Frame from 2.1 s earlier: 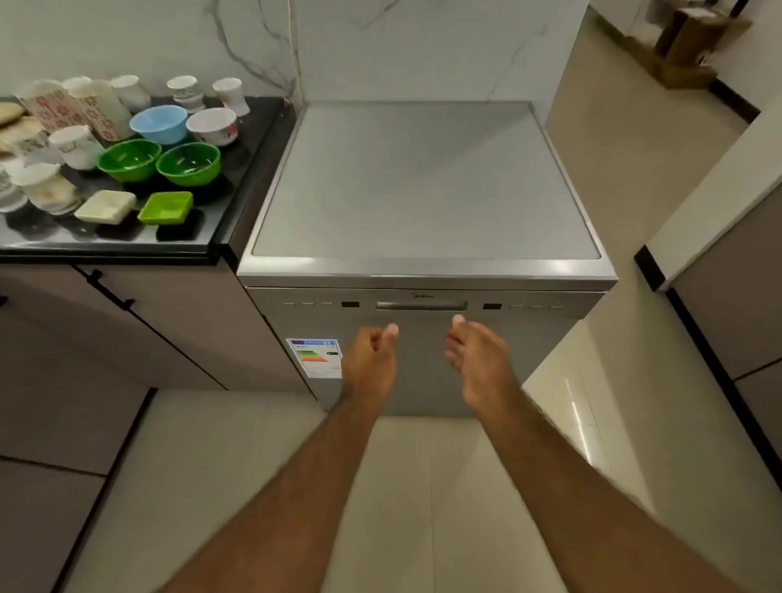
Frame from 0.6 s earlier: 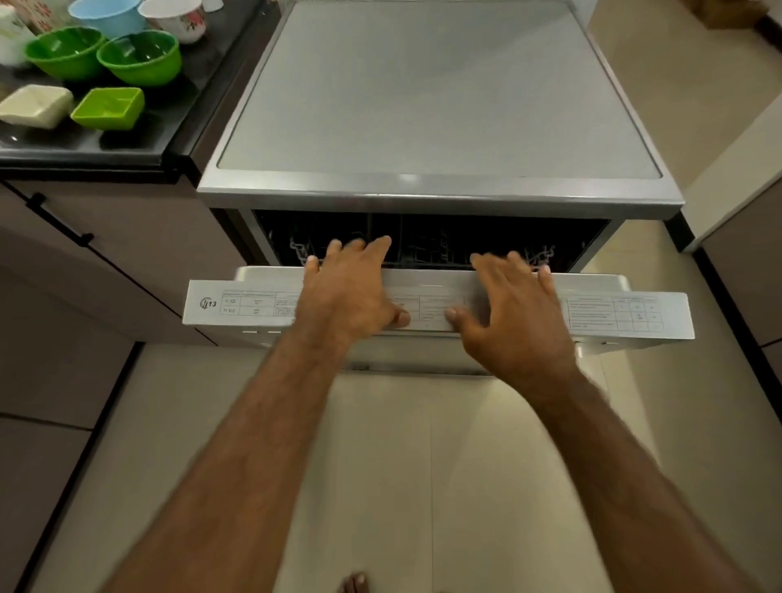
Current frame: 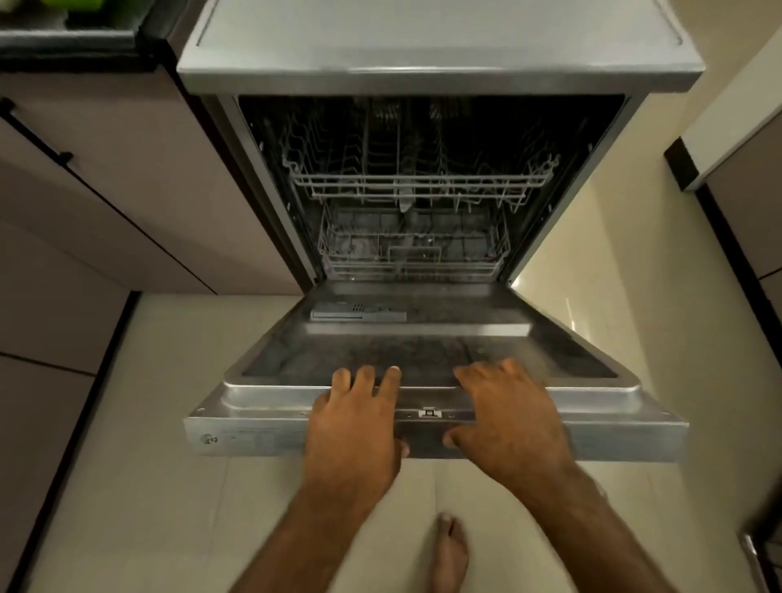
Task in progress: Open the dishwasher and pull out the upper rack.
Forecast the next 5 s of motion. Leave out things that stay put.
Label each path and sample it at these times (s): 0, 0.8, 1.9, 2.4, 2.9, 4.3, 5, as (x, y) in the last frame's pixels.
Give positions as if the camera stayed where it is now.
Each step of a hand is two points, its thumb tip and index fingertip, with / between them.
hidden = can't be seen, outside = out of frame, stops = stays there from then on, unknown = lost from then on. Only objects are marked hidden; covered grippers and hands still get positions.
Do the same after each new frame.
silver dishwasher door: (425, 348) (415, 391) (409, 403) stops
grey wire upper rack: (418, 153) (418, 153) (418, 153) (418, 153) (418, 153) (420, 247) (419, 287)
left hand: (411, 433)/(395, 356) (381, 563)/(387, 513) (382, 480)/(364, 429) (377, 358)/(355, 301) (369, 224)/(348, 167) (340, 349)/(344, 351) (329, 447)/(341, 432)
right hand: (439, 431)/(452, 370) (427, 563)/(435, 514) (414, 478)/(429, 427) (421, 364)/(437, 310) (456, 229)/(468, 171) (501, 358)/(487, 338) (509, 451)/(496, 426)

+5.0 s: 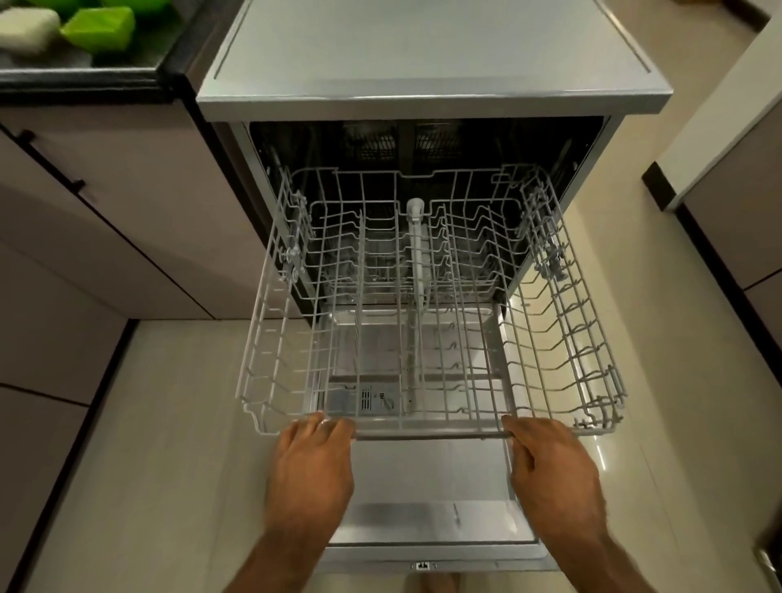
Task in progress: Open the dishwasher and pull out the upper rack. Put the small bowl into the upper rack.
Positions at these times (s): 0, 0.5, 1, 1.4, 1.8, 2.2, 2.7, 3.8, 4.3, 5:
cream square bowl: (27, 29) (27, 29) (27, 29) (27, 29) (27, 29) (27, 29) (27, 29) (92, 2) (371, 231) (408, 300)
lime green square bowl: (99, 28) (99, 28) (99, 28) (99, 28) (99, 28) (99, 28) (99, 28) (202, 57) (437, 287) (453, 393)
left hand: (339, 459)/(351, 442) (355, 389)/(318, 327) (160, 248)/(58, 115) outside outside outside outside (82, 17)/(92, 14) (349, 252)/(354, 243) (389, 318)/(396, 311)
right hand: (520, 454)/(506, 429) (475, 421)/(489, 364) (285, 298)/(335, 107) outside outside outside outside (190, 71)/(180, 56) (445, 279)/(441, 266) (464, 399)/(503, 373)

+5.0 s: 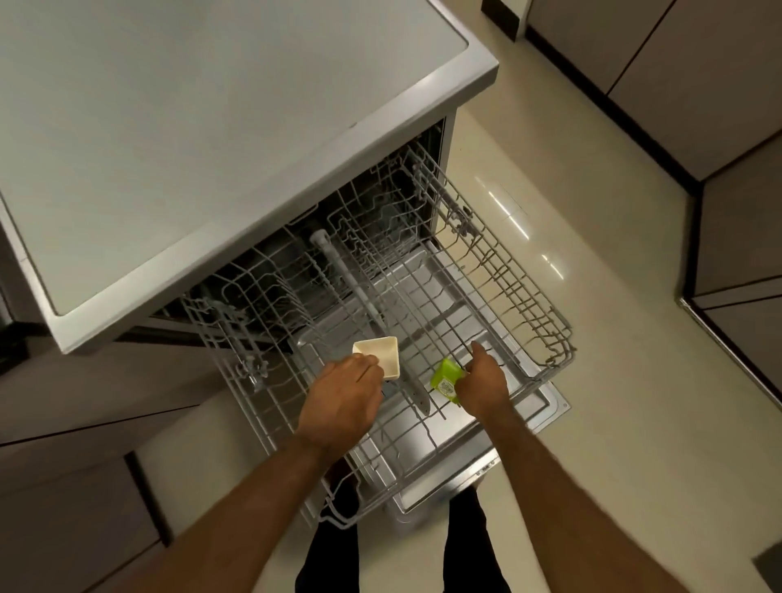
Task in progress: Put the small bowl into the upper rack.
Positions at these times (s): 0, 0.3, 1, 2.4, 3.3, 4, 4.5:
cream square bowl: (378, 357) (395, 362) (402, 361) (442, 342) (460, 308) (436, 308) (436, 308)
lime green square bowl: (447, 380) (447, 379) (445, 369) hidden (479, 343) stops
left hand: (375, 389)/(377, 379) (386, 384)/(387, 377) (393, 374)/(395, 363) (439, 349)/(436, 322) (405, 356)/(397, 321) (110, 328)/(81, 288) outside
right hand: (459, 387)/(474, 343) (462, 387)/(476, 345) (471, 365)/(472, 339) (450, 340)/(457, 315) (478, 317)/(483, 292) (119, 280)/(121, 259) outside

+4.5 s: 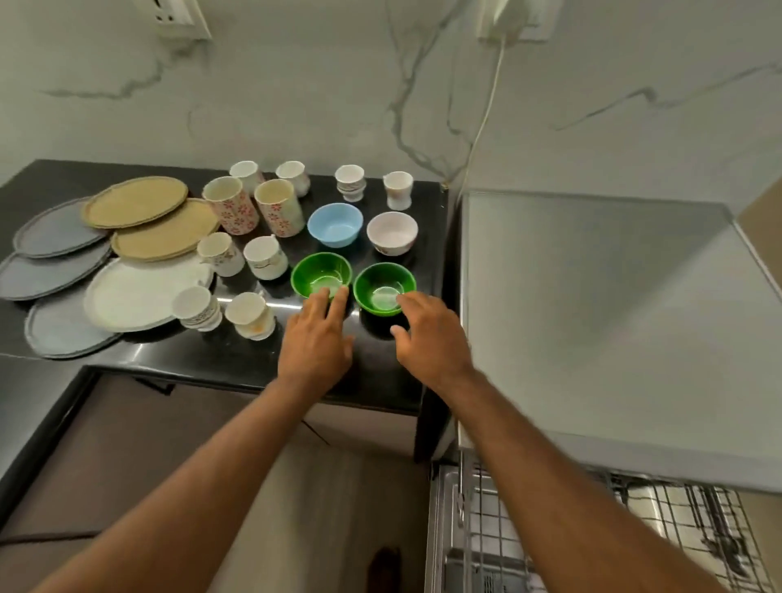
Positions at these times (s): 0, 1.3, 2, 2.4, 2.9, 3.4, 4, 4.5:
round green bowl: (384, 289) (677, 437) (684, 566) (661, 564) (666, 558) (674, 562) stops
round green bowl: (321, 276) (580, 411) (603, 515) (594, 508) (597, 504) (616, 507) (647, 483) (648, 486)
left hand: (351, 340)/(339, 287) (572, 476)/(587, 465) (574, 564)/(603, 557) (570, 542)/(584, 534) (572, 536)/(591, 527) (581, 529)/(600, 526) (619, 535)/(620, 503) (601, 534)/(602, 501)
right hand: (394, 330)/(400, 298) (681, 502)/(676, 476) (699, 588)/(713, 560) (695, 571)/(714, 561) (701, 555)/(713, 555) (633, 549)/(631, 527) (669, 506)/(673, 497) (677, 514)/(697, 505)

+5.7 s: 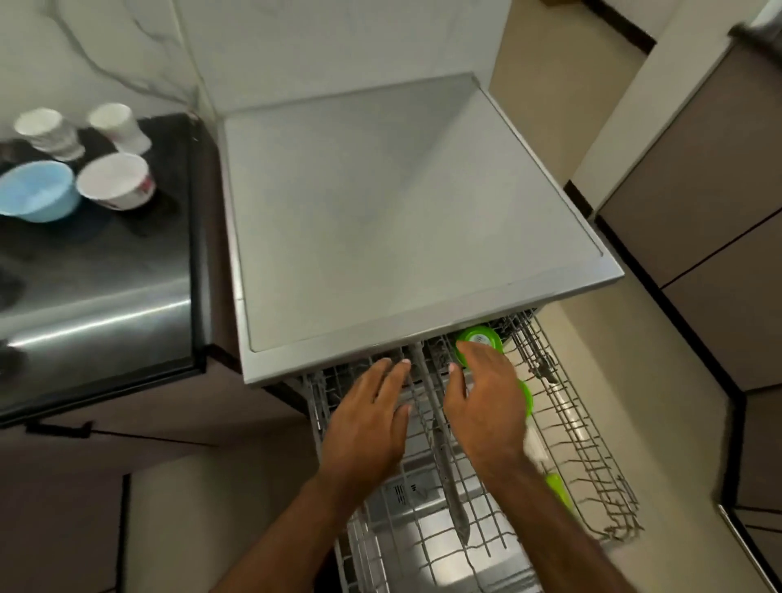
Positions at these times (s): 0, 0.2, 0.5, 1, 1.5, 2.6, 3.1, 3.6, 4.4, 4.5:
light blue bowl: (37, 192) (37, 192) (37, 192) (37, 192) (32, 189) (411, 341) (424, 420) (437, 430) (447, 448) (449, 450)
pale pink floral bowl: (116, 181) (116, 181) (116, 181) (116, 181) (115, 184) (475, 392) (476, 482) (486, 518) stops
left hand: (406, 398)/(399, 357) (374, 376)/(364, 331) (277, 335)/(256, 285) (104, 270)/(54, 215) (39, 220)/(48, 218) (415, 400)/(419, 384) (423, 466)/(426, 449) (434, 467)/(437, 455) (444, 483)/(447, 470) (441, 487)/(448, 475)
right hand: (453, 367)/(459, 343) (412, 352)/(417, 318) (315, 318)/(319, 276) (150, 258)/(135, 213) (135, 215)/(104, 189) (496, 458)/(475, 425) (477, 528)/(468, 498) (514, 507)/(524, 480) (523, 500)/(532, 485) (523, 499)/(532, 485)

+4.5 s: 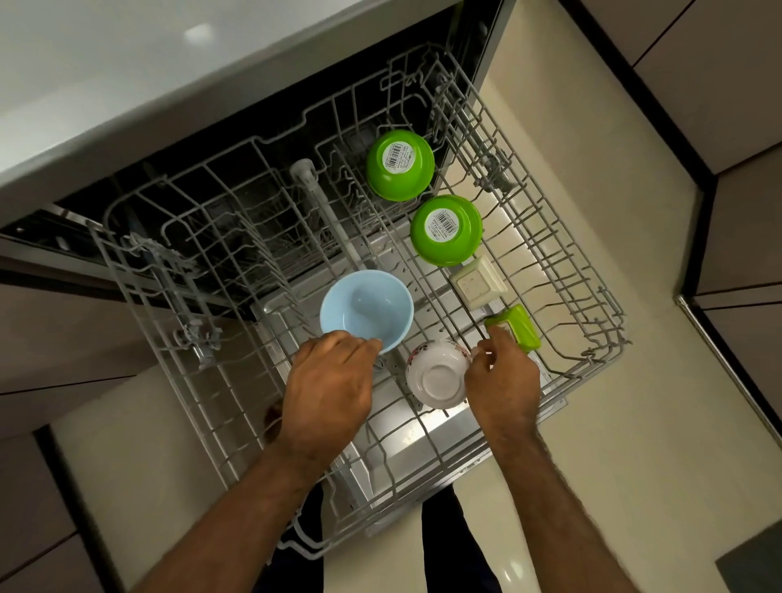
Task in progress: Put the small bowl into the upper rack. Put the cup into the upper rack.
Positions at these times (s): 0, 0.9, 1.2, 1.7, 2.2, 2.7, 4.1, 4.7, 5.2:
light blue bowl: (367, 312) (400, 307) (400, 308) (400, 309) (375, 309) stops
left hand: (364, 361)/(372, 344) (372, 336)/(353, 286) (363, 338)/(341, 288) (355, 337)/(327, 285) (309, 313)/(242, 220) outside outside outside outside
right hand: (478, 347)/(489, 327) (437, 311)/(451, 280) (435, 301)/(449, 274) (445, 300)/(448, 273) (367, 248)/(364, 213) outside outside outside outside

